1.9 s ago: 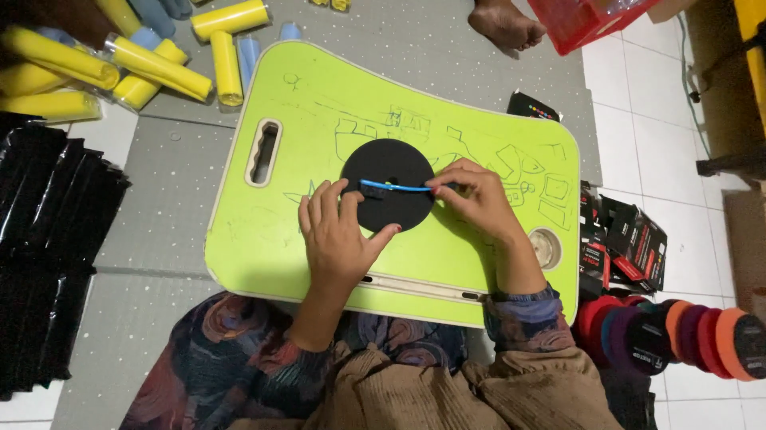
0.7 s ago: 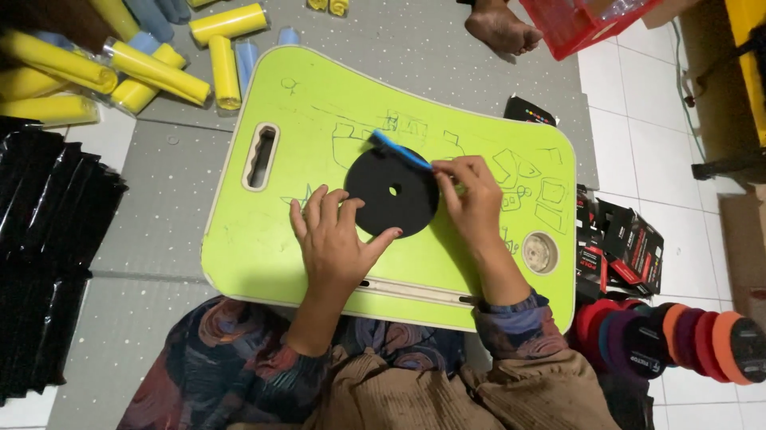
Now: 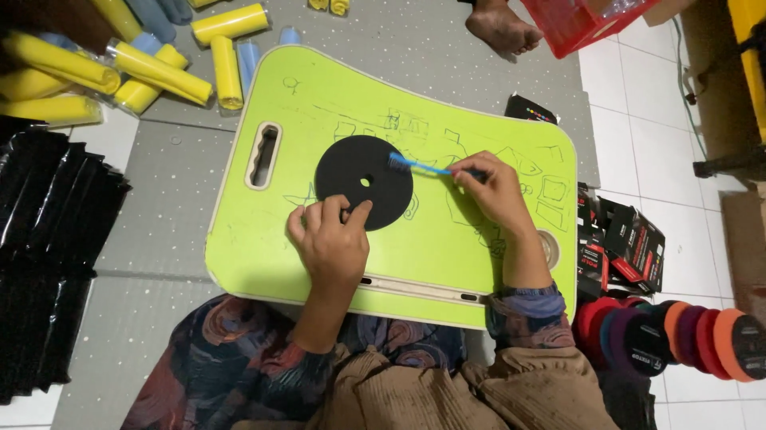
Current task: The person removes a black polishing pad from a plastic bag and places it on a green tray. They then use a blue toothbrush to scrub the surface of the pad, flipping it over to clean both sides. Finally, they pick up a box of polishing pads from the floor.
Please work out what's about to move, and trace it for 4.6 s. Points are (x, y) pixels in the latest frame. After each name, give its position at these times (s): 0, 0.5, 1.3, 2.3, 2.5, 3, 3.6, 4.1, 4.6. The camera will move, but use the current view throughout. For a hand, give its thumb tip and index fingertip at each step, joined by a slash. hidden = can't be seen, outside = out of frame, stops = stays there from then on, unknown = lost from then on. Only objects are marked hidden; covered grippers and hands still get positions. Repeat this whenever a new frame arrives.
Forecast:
black polishing pad: (364, 183) (372, 178) (391, 182) (397, 183) (399, 184) (403, 187) (380, 183) stops
blue toothbrush: (433, 170) (463, 142) (462, 143) (406, 164) (401, 167) (413, 156) (443, 152) (422, 190) (408, 198)
left hand: (352, 212)/(366, 207) (391, 223)/(359, 200) (384, 225)/(373, 213) (383, 226)/(374, 210) (384, 226)/(374, 209) (392, 231)/(376, 208) (388, 230)/(355, 203) (389, 230)/(343, 185) (388, 230)/(342, 184)
right hand: (459, 176)/(454, 168) (475, 165)/(473, 156) (473, 162)/(471, 153) (434, 177)/(429, 168) (432, 175)/(427, 166) (440, 171)/(435, 162) (461, 169)/(457, 161) (445, 191)/(440, 184) (433, 195)/(428, 189)

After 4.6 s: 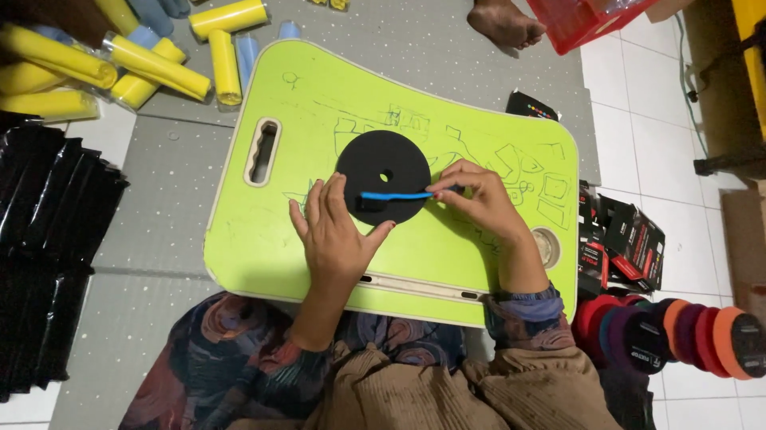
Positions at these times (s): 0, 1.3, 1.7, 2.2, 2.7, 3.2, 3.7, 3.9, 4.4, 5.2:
black polishing pad: (383, 177) (387, 172) (389, 174) (382, 181) (358, 160) (343, 156) (343, 154) (344, 155) (346, 155) (373, 166)
blue toothbrush: (409, 196) (448, 133) (446, 132) (451, 132) (453, 146) (430, 181) (419, 182) (451, 146) (438, 153) (461, 138)
left hand: (389, 228)/(343, 181) (378, 220)/(378, 211) (380, 219)/(378, 206) (389, 220)/(366, 197) (365, 217)/(354, 190) (365, 214)/(349, 189) (361, 213)/(343, 187) (362, 212)/(342, 187) (360, 213)/(343, 187) (381, 215)/(359, 196)
right hand: (434, 193)/(429, 187) (467, 153)/(462, 144) (461, 150)/(456, 142) (469, 150)/(466, 141) (468, 165)/(465, 157) (446, 182)/(442, 175) (444, 180)/(441, 172) (463, 165)/(461, 156) (455, 168)/(452, 160) (472, 158)/(470, 150)

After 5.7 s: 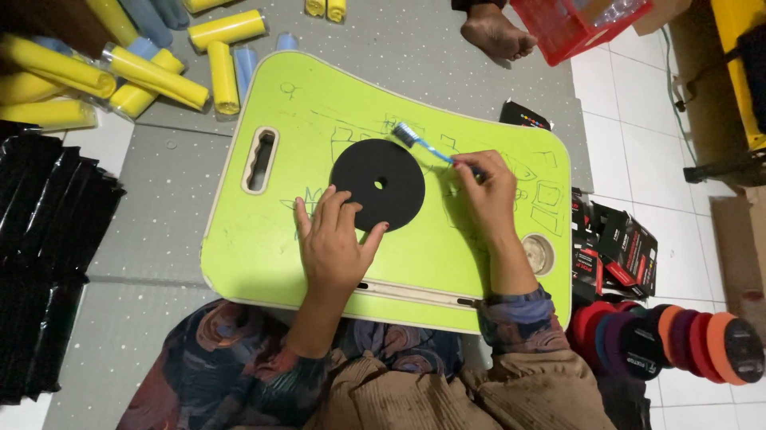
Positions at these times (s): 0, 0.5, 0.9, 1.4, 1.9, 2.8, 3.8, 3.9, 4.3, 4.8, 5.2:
black polishing pad: (378, 185) (390, 198) (395, 207) (394, 253) (414, 283) (370, 254) (409, 245) (431, 204) (402, 219) (396, 227) (394, 239)
blue toothbrush: (436, 153) (393, 172) (452, 157) (463, 221) (463, 321) (461, 263) (476, 218) (519, 222) (474, 235) (472, 223) (464, 225)
left hand: (386, 225)/(359, 210) (398, 234)/(366, 217) (380, 222)/(339, 197) (375, 268)/(343, 247) (391, 314)/(385, 290) (350, 281)/(329, 253) (384, 265)/(346, 181) (407, 287)/(371, 207) (387, 250)/(375, 225) (377, 254)/(373, 229) (369, 264)/(369, 238)
right hand: (454, 169)/(451, 162) (422, 180)/(418, 173) (461, 180)/(458, 173) (472, 248)/(468, 239) (490, 332)/(490, 333) (481, 284)/(479, 272) (449, 234)/(445, 225) (462, 232)/(457, 228) (484, 264)/(480, 238) (490, 241)/(485, 230) (481, 246)/(473, 234)

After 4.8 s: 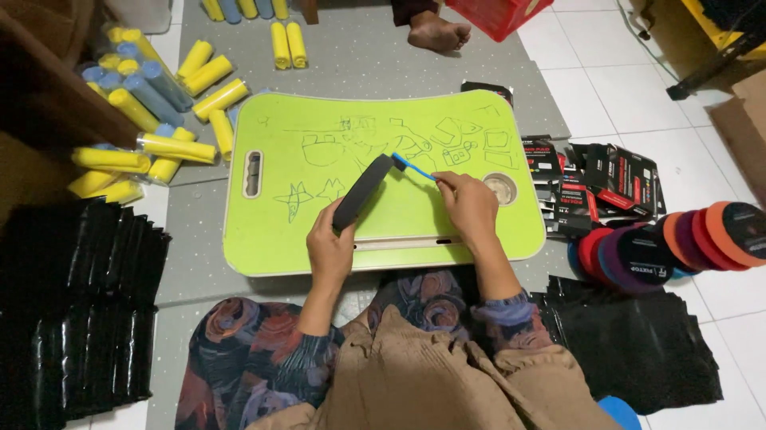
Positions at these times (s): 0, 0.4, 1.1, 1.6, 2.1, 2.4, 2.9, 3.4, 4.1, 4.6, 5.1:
black polishing pad: (363, 192) (363, 202) (369, 205) (369, 205) (367, 204) (369, 205) (376, 200) (376, 201) (374, 197) (382, 199) (382, 199)
blue toothbrush: (421, 172) (419, 177) (407, 221) (385, 213) (404, 169) (367, 182) (423, 173) (447, 185) (490, 188) stops
left hand: (354, 217)/(345, 198) (349, 226)/(342, 205) (378, 242)/(357, 202) (375, 245)/(325, 188) (375, 246)/(318, 189) (375, 245)/(318, 189) (349, 221)/(338, 211) (351, 213)/(346, 200) (361, 205)/(351, 191) (565, 207)/(571, 192) (536, 194)/(546, 184)
right hand: (440, 182)/(433, 174) (437, 190)/(430, 183) (434, 224)/(423, 216) (414, 214)/(406, 207) (418, 185)/(412, 178) (390, 189)/(384, 182) (442, 192)/(435, 182) (459, 207)/(455, 198) (503, 207)/(501, 198) (574, 217)/(576, 207) (553, 205)/(550, 204)

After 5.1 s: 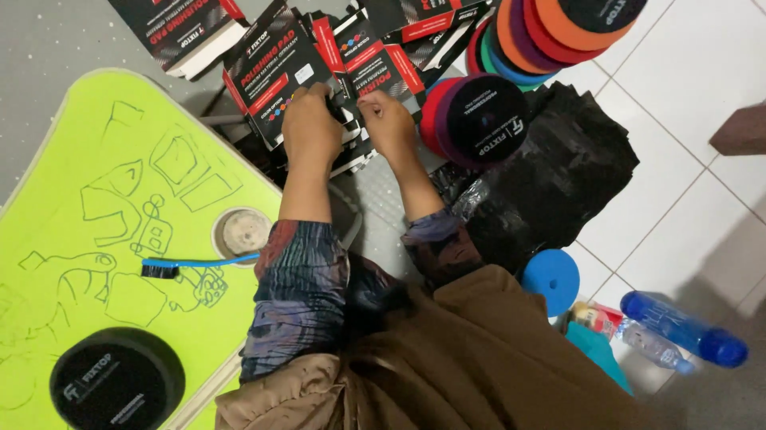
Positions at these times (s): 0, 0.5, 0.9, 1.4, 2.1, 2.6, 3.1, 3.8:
black and red polishing pad box: (376, 72) (376, 79) (358, 92) (392, 84) (164, 212) outside outside outside
left hand: (325, 124)/(327, 95) (336, 117)/(348, 105) (339, 89)/(338, 68) (342, 126)/(304, 99) (138, 282)/(94, 262) (129, 420)/(166, 405) outside outside
right hand: (360, 108)/(358, 104) (354, 120)/(353, 121) (402, 111)/(405, 109) (498, 156)/(526, 115) (408, 137)/(431, 92) outside outside outside

